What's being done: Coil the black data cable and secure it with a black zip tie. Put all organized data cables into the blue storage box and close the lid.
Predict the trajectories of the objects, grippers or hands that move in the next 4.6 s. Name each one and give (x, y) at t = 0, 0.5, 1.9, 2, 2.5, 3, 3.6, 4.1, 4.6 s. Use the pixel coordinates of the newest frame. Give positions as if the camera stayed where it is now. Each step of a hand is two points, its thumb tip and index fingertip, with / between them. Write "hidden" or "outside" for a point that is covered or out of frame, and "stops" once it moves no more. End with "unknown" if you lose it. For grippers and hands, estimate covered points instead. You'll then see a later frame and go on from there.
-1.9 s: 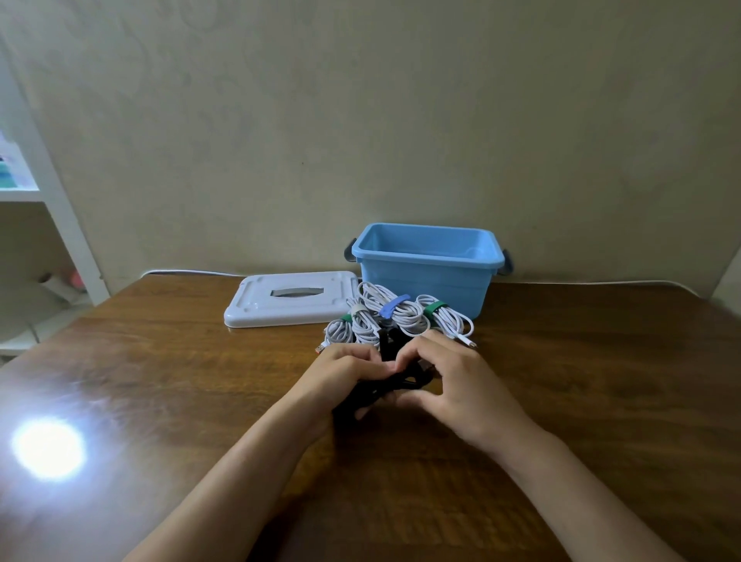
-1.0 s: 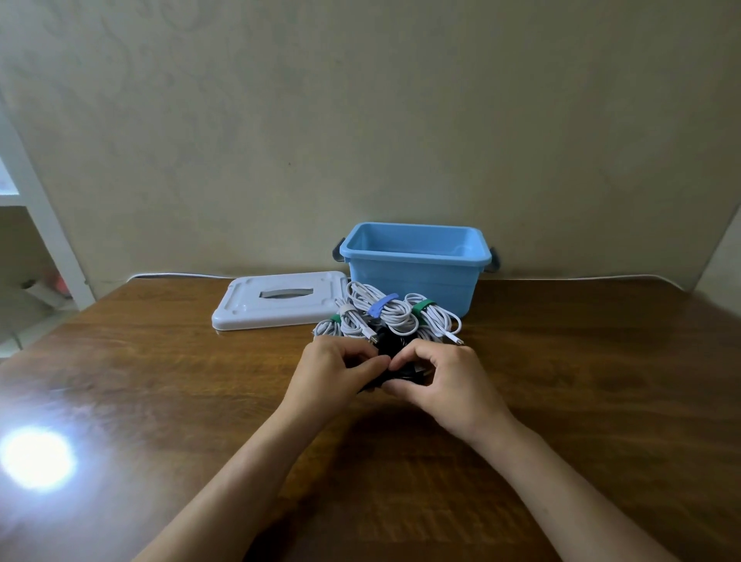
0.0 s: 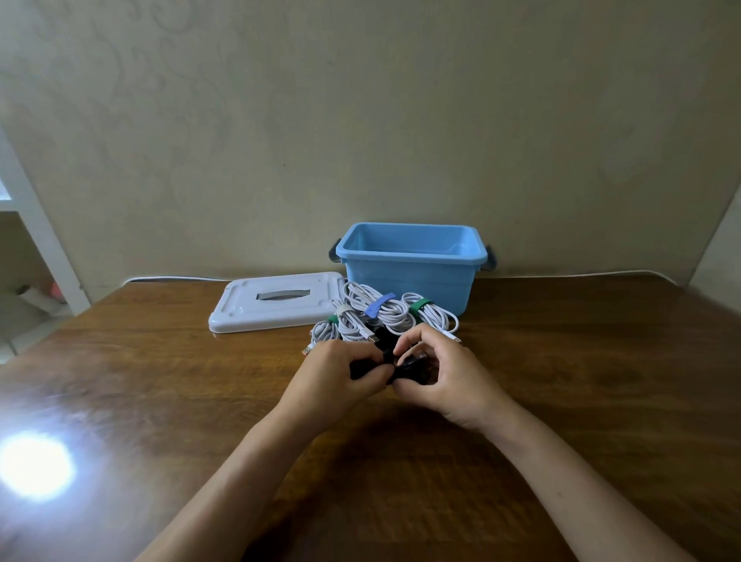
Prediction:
black cable with black tie: (393, 370) (392, 361) (383, 371) (389, 367) (437, 304) (444, 293) (459, 252) (445, 239) hidden
white cable with blue tie: (377, 306) (377, 306) (377, 306) (377, 306) (377, 306) (395, 313) (360, 238) (389, 239) (415, 250)
left hand: (389, 368)/(388, 379) (387, 359)/(390, 368) (388, 343)/(386, 360) (387, 341)/(387, 356) (370, 309)/(381, 291) (393, 317)/(412, 293) (364, 231)/(367, 230) (404, 232)/(401, 212) (385, 226)/(394, 218)
right hand: (387, 384)/(395, 354) (390, 367)/(394, 359) (394, 336)/(387, 354) (395, 330)/(387, 349) (437, 268)/(425, 289) (442, 270)/(435, 279) (452, 236)/(456, 242) (441, 238)/(454, 233) (444, 237)/(437, 236)

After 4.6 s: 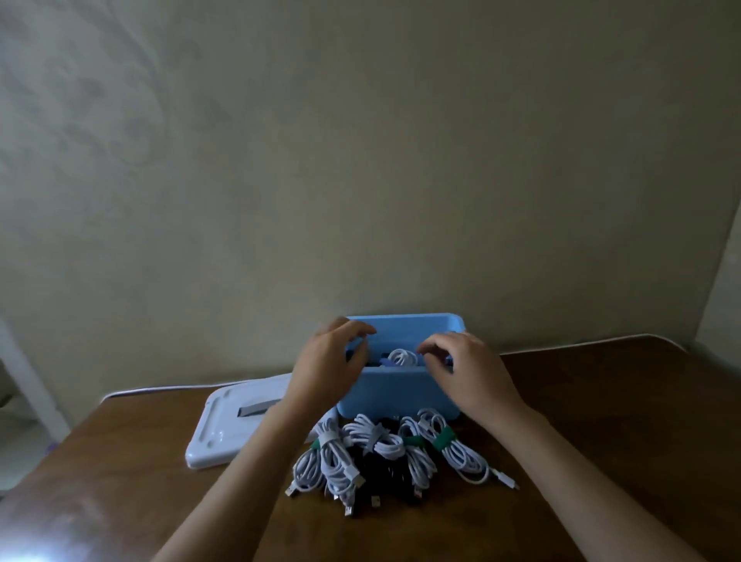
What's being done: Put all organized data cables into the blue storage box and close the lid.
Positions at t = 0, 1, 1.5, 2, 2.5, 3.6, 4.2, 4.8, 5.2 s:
white cable with white tie: (335, 452) (315, 406) (372, 322) hidden hidden hidden hidden hidden hidden
white cable with green tie: (452, 446) (419, 389) (414, 320) (415, 337) (416, 356) hidden hidden hidden hidden
white cable with green tie: (310, 461) (310, 461) (310, 461) (310, 461) (321, 453) (373, 353) (362, 352) stops
white cable with gray tie: (374, 437) (374, 437) (374, 437) (374, 437) (366, 443) (410, 349) stops
white cable with black tie: (344, 489) (344, 489) (344, 489) (344, 489) (344, 489) (344, 489) (344, 489) (333, 482) (325, 357)
white cable with green tie: (416, 452) (416, 452) (416, 452) (416, 452) (416, 452) (416, 452) (413, 454) (421, 479) (415, 320)
left hand: (362, 343)/(371, 333) (325, 418)/(333, 380) (369, 337)/(384, 314) (357, 341)/(366, 335) (321, 464)/(327, 426) (369, 343)/(354, 352) (369, 420)/(359, 388) (323, 504)/(347, 474) (315, 377)/(337, 349)
right hand: (425, 353)/(417, 351) (410, 408)/(414, 370) (412, 329)/(417, 316) (393, 358)/(386, 357) (374, 451)/(369, 428) (429, 343)/(436, 347) (402, 432)/(400, 416) (413, 477)/(406, 439) (412, 325)/(407, 299)

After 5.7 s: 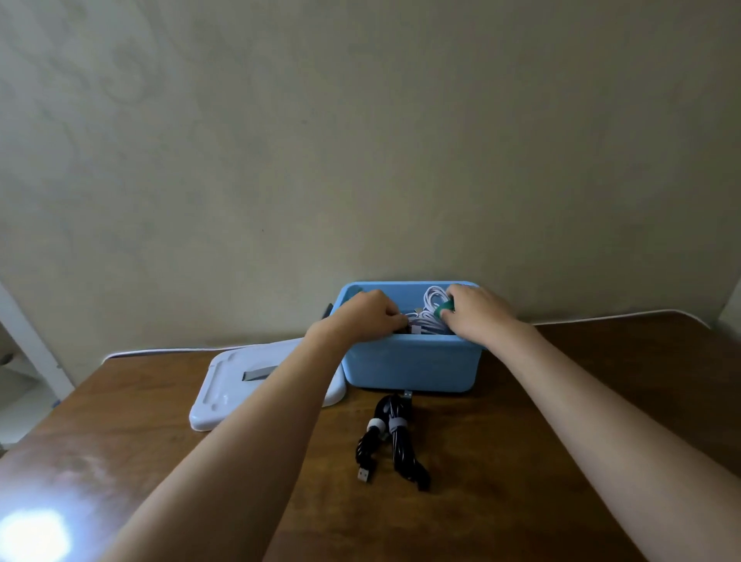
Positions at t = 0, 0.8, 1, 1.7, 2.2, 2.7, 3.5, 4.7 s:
black cable with light gray tie: (374, 435) (376, 431) (375, 433) (388, 306) (392, 313) (392, 313) (392, 313) hidden
black cable with gray tie: (403, 438) (406, 435) (418, 439) (429, 313) (422, 318) (454, 324) hidden hidden
white lid with gray handle: (262, 378) (262, 378) (262, 378) (262, 378) (262, 378) (273, 375) (320, 282) (411, 304)
left hand: (401, 317)/(386, 331) (380, 451)/(376, 396) (370, 451)/(379, 399) (381, 314)/(386, 318) (356, 313)/(360, 295) (263, 375)/(266, 374) (296, 284)/(309, 276) (438, 308)/(431, 287)
right hand: (445, 305)/(453, 308) (404, 446)/(401, 400) (425, 433)/(408, 412) (439, 308)/(421, 305) (413, 317)/(410, 300) (341, 388)/(322, 372) (449, 354)/(434, 323) (475, 310)/(499, 297)

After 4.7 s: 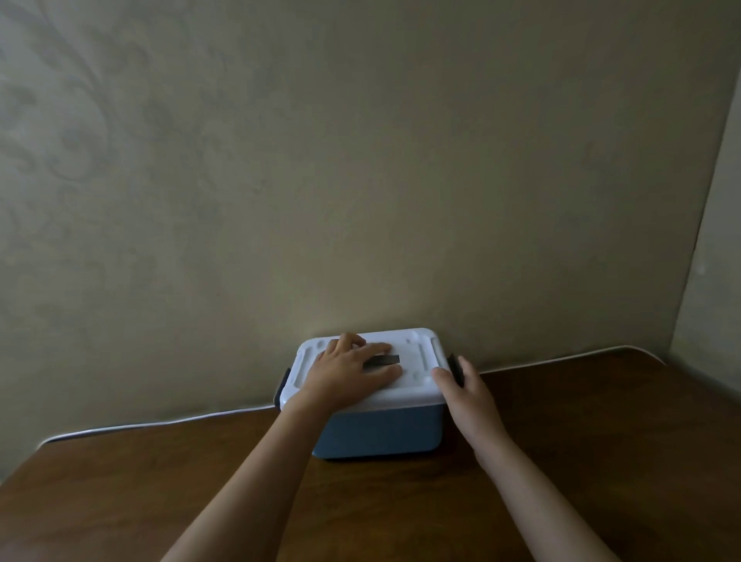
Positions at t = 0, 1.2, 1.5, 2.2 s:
white lid with gray handle: (367, 366) (365, 369) (350, 372) (358, 369)
left hand: (397, 366)/(390, 343) (390, 361)/(386, 350) (311, 368)/(293, 339) (315, 384)/(292, 369)
right hand: (433, 366)/(458, 348) (433, 352)/(425, 327) (343, 362)/(339, 340) (322, 374)/(327, 350)

